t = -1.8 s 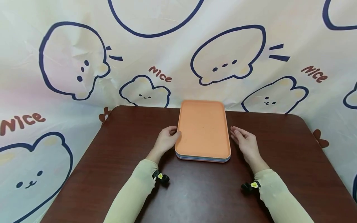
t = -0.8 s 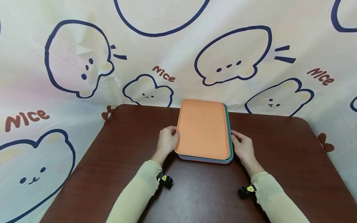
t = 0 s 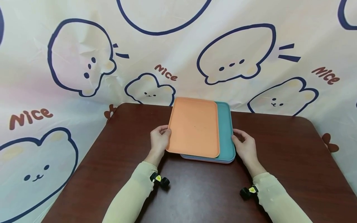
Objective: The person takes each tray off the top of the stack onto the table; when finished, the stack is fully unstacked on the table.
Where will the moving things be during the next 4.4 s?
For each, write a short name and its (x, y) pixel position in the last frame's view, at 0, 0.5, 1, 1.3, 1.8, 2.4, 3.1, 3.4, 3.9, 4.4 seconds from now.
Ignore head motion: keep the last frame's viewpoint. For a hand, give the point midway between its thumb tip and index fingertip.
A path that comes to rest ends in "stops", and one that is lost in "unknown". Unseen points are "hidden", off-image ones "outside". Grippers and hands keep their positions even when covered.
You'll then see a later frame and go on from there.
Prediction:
orange tray: (194, 126) (187, 125) (174, 124) (168, 124) (154, 124) (141, 126) (139, 126) stops
left hand: (166, 128) (160, 126) (147, 126) (140, 127) (126, 127) (113, 129) (111, 128) (111, 128) (107, 125) (125, 122)

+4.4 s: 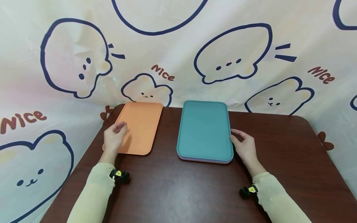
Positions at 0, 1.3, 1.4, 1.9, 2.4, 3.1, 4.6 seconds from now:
teal tray: (205, 130) (205, 130) (205, 130) (197, 129) (185, 129) (177, 129) (188, 128)
left hand: (122, 124) (176, 132) (176, 132) (171, 131) (158, 130) (150, 130) (151, 131)
right hand: (227, 132) (227, 133) (227, 133) (220, 133) (207, 132) (198, 131) (210, 129)

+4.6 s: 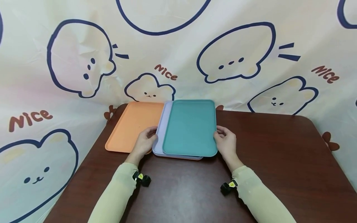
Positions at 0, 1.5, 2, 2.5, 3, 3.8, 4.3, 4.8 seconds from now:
teal tray: (191, 127) (227, 131) (233, 134) stops
right hand: (212, 129) (250, 133) (256, 136) (254, 137) (253, 139) (254, 135) (239, 132) (220, 130)

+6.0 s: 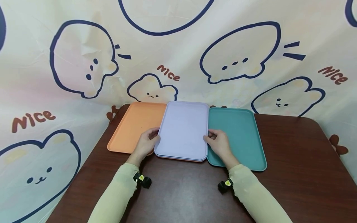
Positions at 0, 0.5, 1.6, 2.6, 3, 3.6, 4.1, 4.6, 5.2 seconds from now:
lavender tray: (184, 130) (184, 130) (194, 130) (231, 129) (252, 133) (275, 137) (290, 140) (292, 141) (289, 143)
right hand: (203, 133) (203, 133) (215, 133) (256, 133) (278, 137) (305, 143) (323, 146) (325, 146) (321, 149)

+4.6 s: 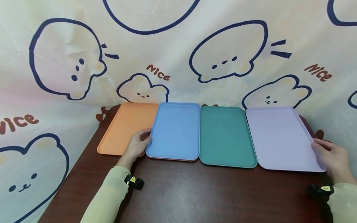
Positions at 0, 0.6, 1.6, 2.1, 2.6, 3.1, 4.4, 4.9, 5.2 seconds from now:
blue tray: (175, 130) (175, 130) (175, 130) (175, 130) (175, 130) (175, 130) (190, 135) (202, 141) (209, 150)
right hand: (312, 142) (309, 144) (278, 135) (243, 130) (219, 131) (201, 136) (212, 131) (226, 132) (231, 136)

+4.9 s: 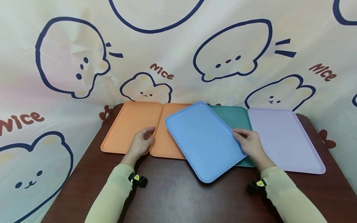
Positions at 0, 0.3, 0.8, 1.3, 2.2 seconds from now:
blue tray: (205, 140) (211, 149) (212, 172) (207, 187) (202, 198)
right hand: (229, 131) (234, 135) (231, 148) (222, 159) (214, 165)

